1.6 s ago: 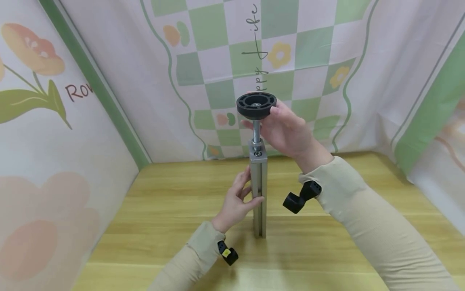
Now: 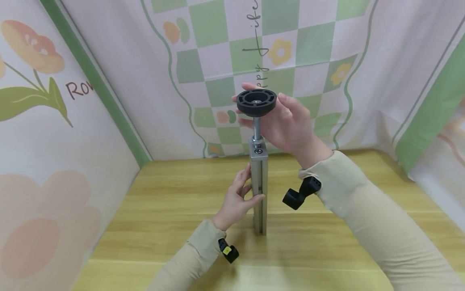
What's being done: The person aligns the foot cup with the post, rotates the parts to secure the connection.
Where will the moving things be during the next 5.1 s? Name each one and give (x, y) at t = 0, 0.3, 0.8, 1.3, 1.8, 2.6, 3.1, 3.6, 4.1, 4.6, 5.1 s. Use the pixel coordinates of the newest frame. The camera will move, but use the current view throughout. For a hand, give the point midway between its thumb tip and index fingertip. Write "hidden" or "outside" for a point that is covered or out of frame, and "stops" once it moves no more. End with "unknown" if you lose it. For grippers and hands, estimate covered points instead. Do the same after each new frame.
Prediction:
right hand: (267, 91) (265, 93) (268, 94) (268, 101) (266, 102) (268, 98) (272, 85) (268, 91) (267, 93) (270, 95) (272, 97)

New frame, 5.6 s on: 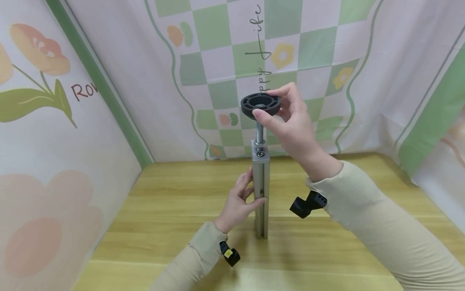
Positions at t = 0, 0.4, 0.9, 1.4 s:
right hand: (271, 105) (269, 106) (275, 97) (269, 91)

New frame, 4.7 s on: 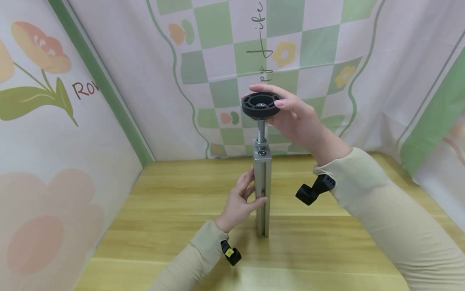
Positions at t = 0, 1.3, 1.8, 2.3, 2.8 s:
right hand: (270, 95) (271, 98) (268, 99) (271, 91) (277, 89)

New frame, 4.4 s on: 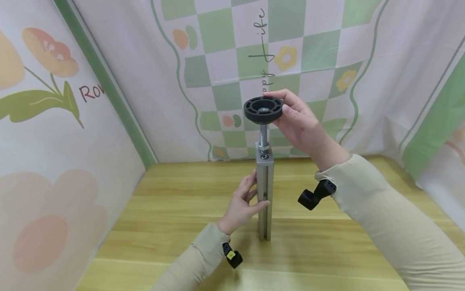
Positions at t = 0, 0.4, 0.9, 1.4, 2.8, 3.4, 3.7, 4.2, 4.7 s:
right hand: (281, 101) (281, 103) (280, 104) (278, 111) (276, 97) (279, 105) (278, 110) stops

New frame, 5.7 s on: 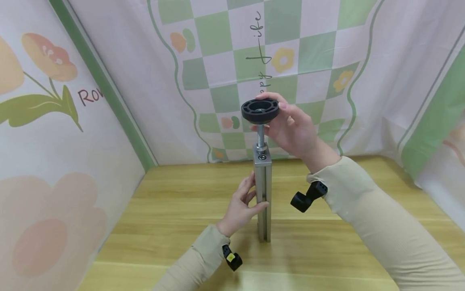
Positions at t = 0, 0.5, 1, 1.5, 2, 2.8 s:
right hand: (277, 102) (277, 104) (275, 111) (273, 114) (271, 115) (274, 99)

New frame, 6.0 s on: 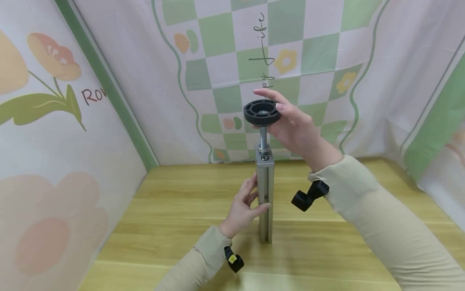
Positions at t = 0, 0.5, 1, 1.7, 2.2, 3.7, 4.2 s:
right hand: (273, 99) (274, 104) (273, 106) (274, 113) (274, 111) (280, 106) (279, 108)

